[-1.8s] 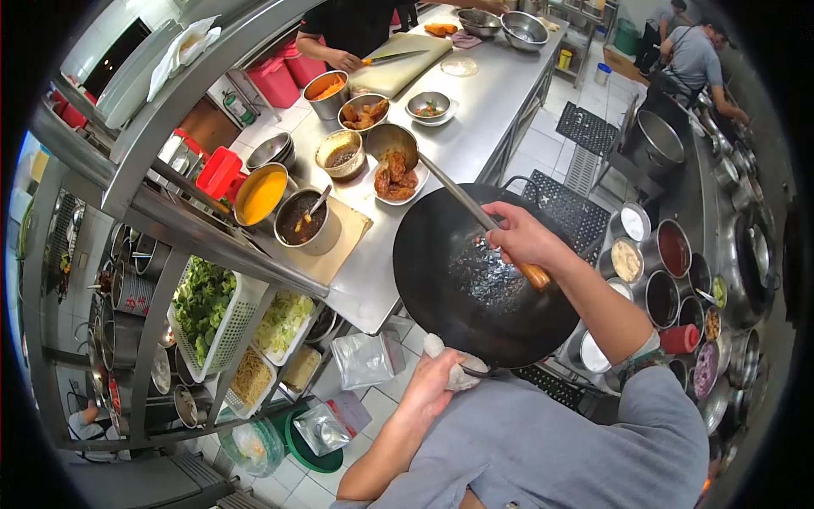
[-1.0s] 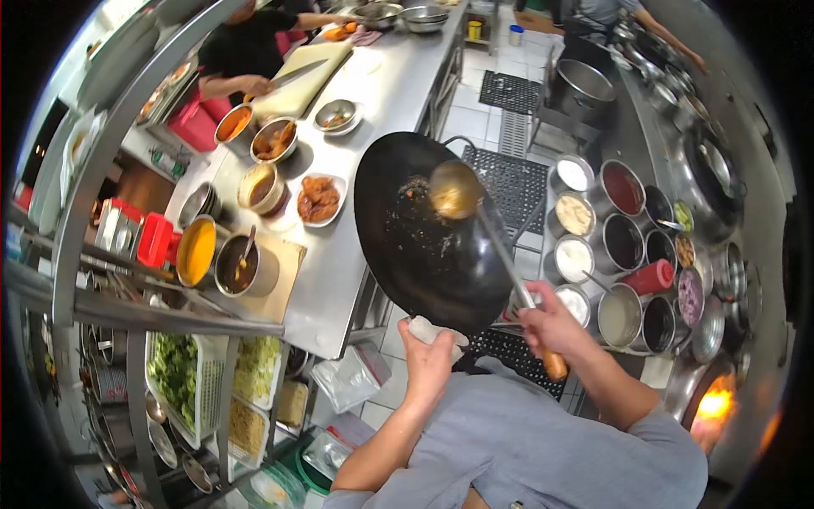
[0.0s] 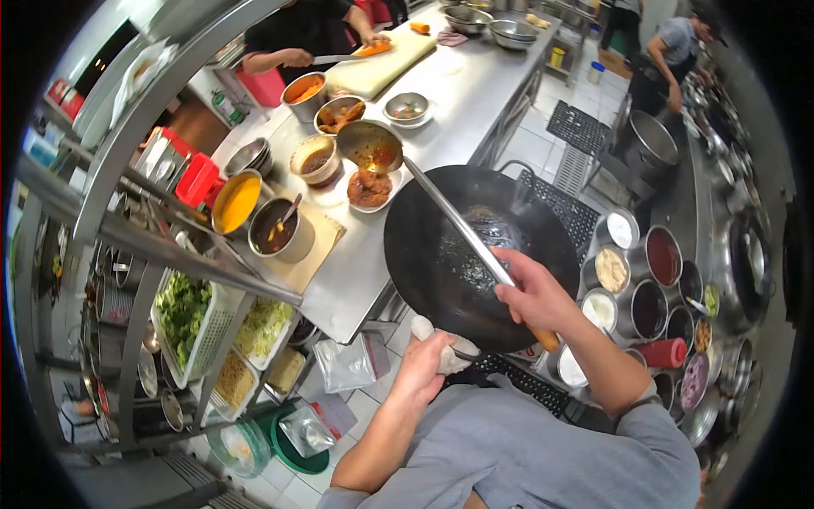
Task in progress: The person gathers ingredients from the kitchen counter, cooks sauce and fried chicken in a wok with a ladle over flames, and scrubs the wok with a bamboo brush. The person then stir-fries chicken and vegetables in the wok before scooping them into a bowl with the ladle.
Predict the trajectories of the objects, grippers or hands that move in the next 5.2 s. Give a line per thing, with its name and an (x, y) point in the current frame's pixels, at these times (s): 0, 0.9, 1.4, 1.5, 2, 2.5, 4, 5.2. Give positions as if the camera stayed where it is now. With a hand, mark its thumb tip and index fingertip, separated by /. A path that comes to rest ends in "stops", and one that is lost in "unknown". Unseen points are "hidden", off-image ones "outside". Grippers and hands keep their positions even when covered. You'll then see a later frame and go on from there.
large black wok: (481, 258) (430, 316) (587, 357) (661, 394) (663, 504) (669, 503) stops
steel ladle with wooden handle: (448, 214) (414, 238) hidden hidden hidden hidden hidden hidden
off-white cloth: (445, 347) (383, 425) (454, 476) (536, 488) (653, 507) (650, 493) (640, 451) (640, 451)
left hand: (452, 337)/(453, 326) (391, 430)/(395, 420) (473, 501)/(477, 487) outside/(559, 499) outside (665, 500)/(658, 492) (663, 442)/(670, 435) unknown
right hand: (501, 293)/(494, 256) (442, 282)/(438, 277) outside/(684, 488) unknown

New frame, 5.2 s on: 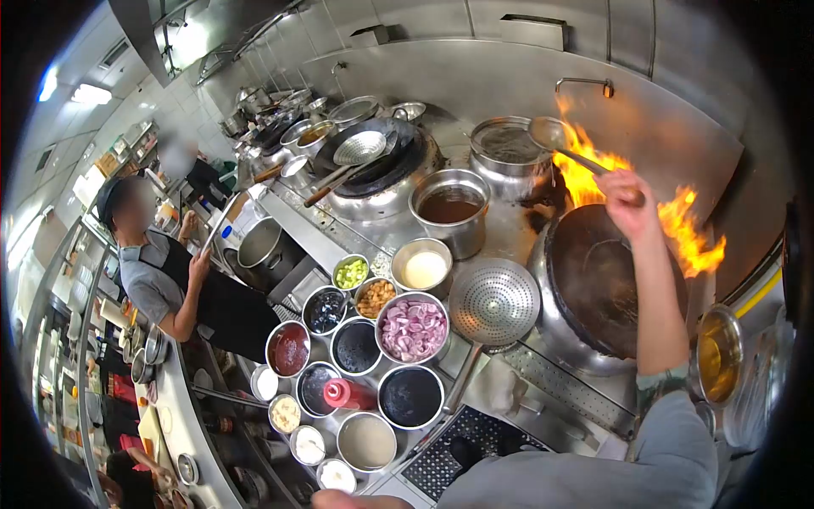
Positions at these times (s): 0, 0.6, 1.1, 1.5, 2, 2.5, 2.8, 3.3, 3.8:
steel ladle with wooden handle: hidden (620, 324) (598, 310) (580, 305) (603, 311) (614, 311) (611, 311) (645, 309) (624, 307)
bamboo wok brush: hidden hidden (643, 412) (697, 408) (644, 288) (651, 290) (641, 295) (646, 311) (686, 288)

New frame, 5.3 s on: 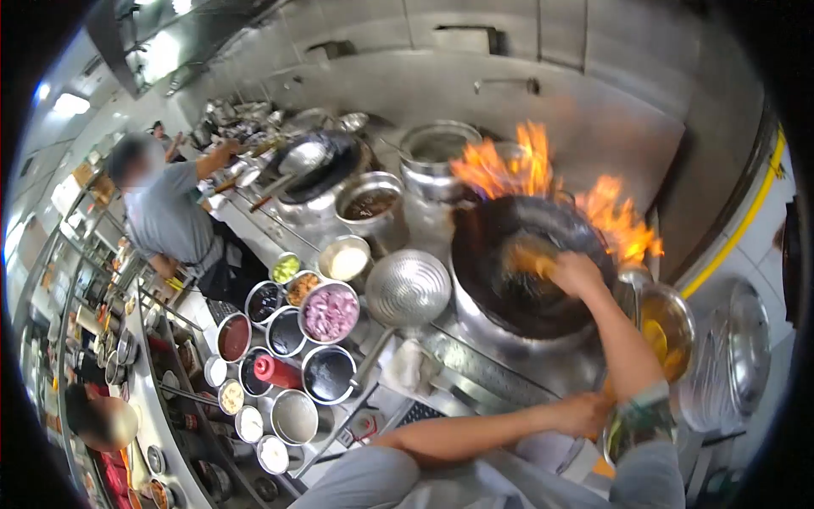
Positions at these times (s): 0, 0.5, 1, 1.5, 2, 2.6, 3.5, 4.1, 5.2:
large black wok: (532, 267) (532, 267) (532, 267) (532, 267) (532, 267) (532, 267) (532, 264) (498, 237) (446, 106)
off-white cloth: (410, 366) (410, 366) (417, 366) (419, 365) (386, 406) (438, 366) (491, 337) (446, 299) (436, 125)
bamboo wok brush: (537, 263) (561, 261) (559, 309) (560, 249) (552, 253) (575, 249) (589, 271) (629, 279) (599, 381)
left hand: (600, 422)/(599, 405) (436, 384)/(427, 362) (416, 369)/(399, 353) (428, 372)/(419, 362) (369, 375)/(402, 380) (434, 339)/(459, 349) (500, 306)/(509, 317) (450, 277)/(461, 279) (450, 127)/(433, 129)
right hand: (555, 277)/(561, 272) (573, 270)/(576, 264) (577, 319)/(580, 310) (578, 275)/(579, 273) (566, 273)/(570, 260) (599, 269)/(598, 267) (607, 276)/(608, 274) (645, 336)/(661, 315) (585, 435)/(606, 424)

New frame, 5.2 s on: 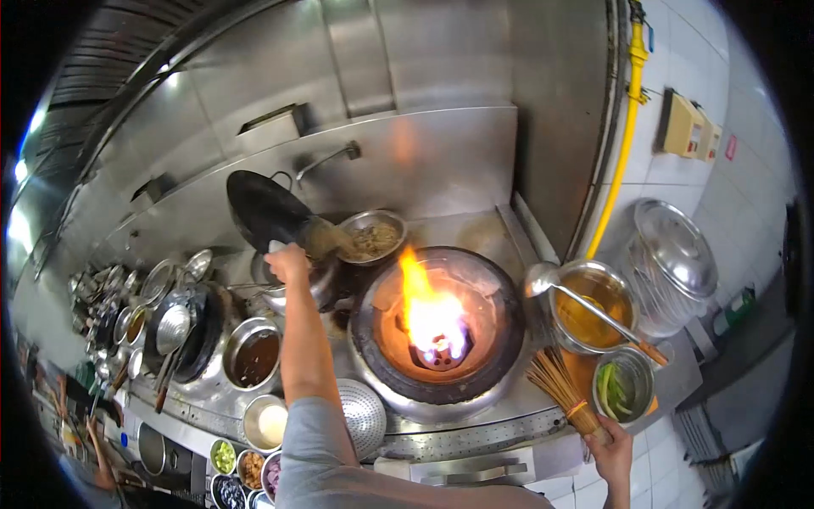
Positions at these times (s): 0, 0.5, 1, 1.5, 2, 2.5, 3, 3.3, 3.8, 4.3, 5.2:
large black wok: (277, 219) (292, 212) (405, 316) (451, 318) (438, 330) stops
off-white cloth: (276, 249) (284, 233) (374, 405) (412, 427) (447, 414) (433, 427) (395, 472) (395, 471) (395, 471) (395, 471) hidden
bamboo wok brush: (568, 397) (552, 398) (565, 322) (474, 348) (457, 299) (422, 342) (457, 358) (459, 336) (559, 322) hidden hidden
left hand: (291, 248)/(275, 256) (296, 229)/(290, 234) (384, 394)/(389, 389) (460, 432)/(443, 412) (449, 407)/(452, 402) (429, 418)/(429, 418) (410, 471)/(392, 467) (409, 472)/(376, 467) (422, 487)/(387, 480) outside unknown
right hand: (588, 442)/(599, 420) (574, 440)/(585, 420) (595, 366)/(594, 342) (527, 372)/(519, 345) (482, 323)/(478, 305) (461, 355)/(455, 334) (492, 356)/(485, 339) (493, 350)/(495, 339) (572, 359)/(569, 338) (552, 429)/(550, 409) unknown

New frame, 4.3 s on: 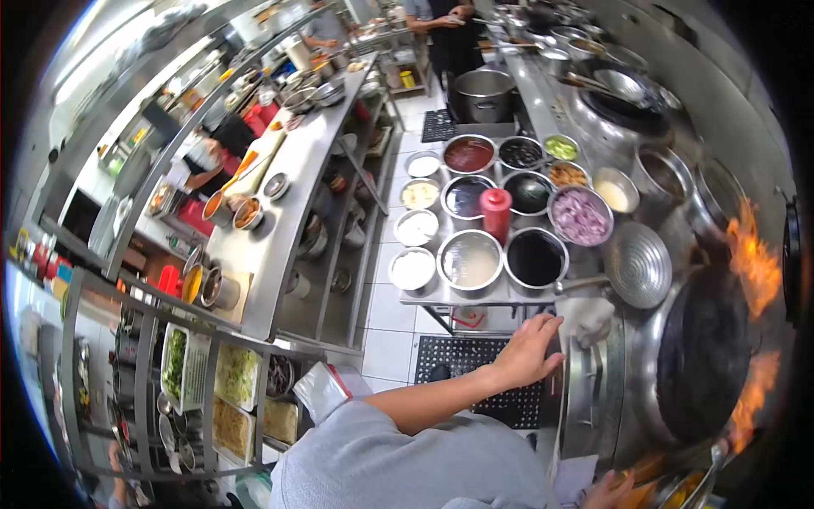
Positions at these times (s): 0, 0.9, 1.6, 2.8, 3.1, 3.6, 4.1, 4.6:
medium steel bowl: (248, 214) (248, 214) (248, 214) (250, 259) (247, 279) (248, 294) (329, 280) (605, 302)
small steel bowl: (276, 186) (276, 186) (276, 186) (268, 213) (261, 213) (291, 208) (544, 243) (717, 351)
batch of fried chicken pieces: (248, 214) (248, 214) (248, 214) (258, 266) (258, 286) (261, 300) (331, 282) (592, 302)
left hand: (558, 357)/(559, 318) (230, 336)/(226, 333) (240, 241)/(243, 244) (250, 277)/(249, 279) (248, 297)/(247, 300) (244, 315)/(243, 319) (303, 296)/(306, 289) (576, 309)/(574, 306)
right hand: (610, 474)/(629, 472) (308, 328)/(313, 321) (283, 183)/(286, 184) (264, 199)/(265, 197) (259, 197)/(260, 194) (294, 206)/(298, 203) (530, 286)/(529, 273) (716, 367)/(727, 355)

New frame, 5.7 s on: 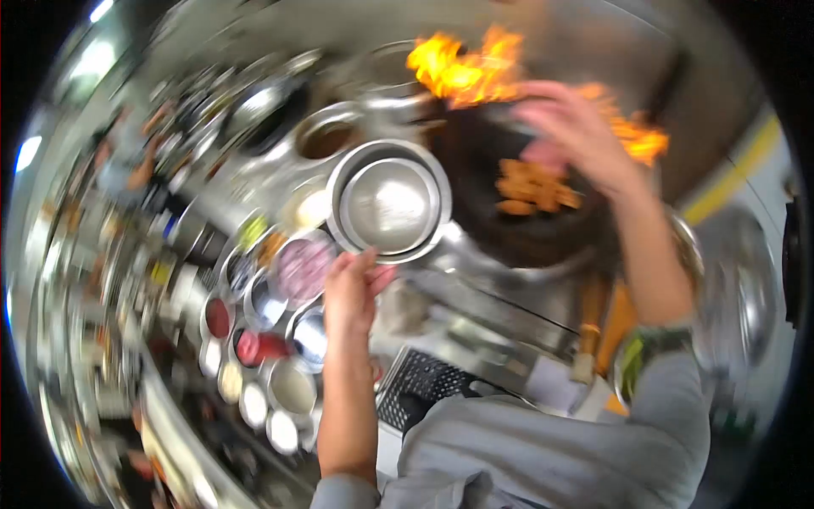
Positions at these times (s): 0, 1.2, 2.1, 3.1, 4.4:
steel ladle with wooden handle: (673, 273) (673, 273) (688, 343) (611, 234) (599, 224)
batch of fried chicken pieces: (535, 187) (535, 187) (539, 188) (520, 193) (517, 149)
left hand: (370, 252)/(363, 258) (190, 456)/(182, 440) (506, 293)/(507, 267) (512, 280)/(504, 276) (503, 318)/(497, 315)
right hand: (535, 113)/(527, 98) (525, 388)/(532, 378) (689, 378)/(700, 349) (624, 301)/(627, 264) (638, 282)/(629, 246)

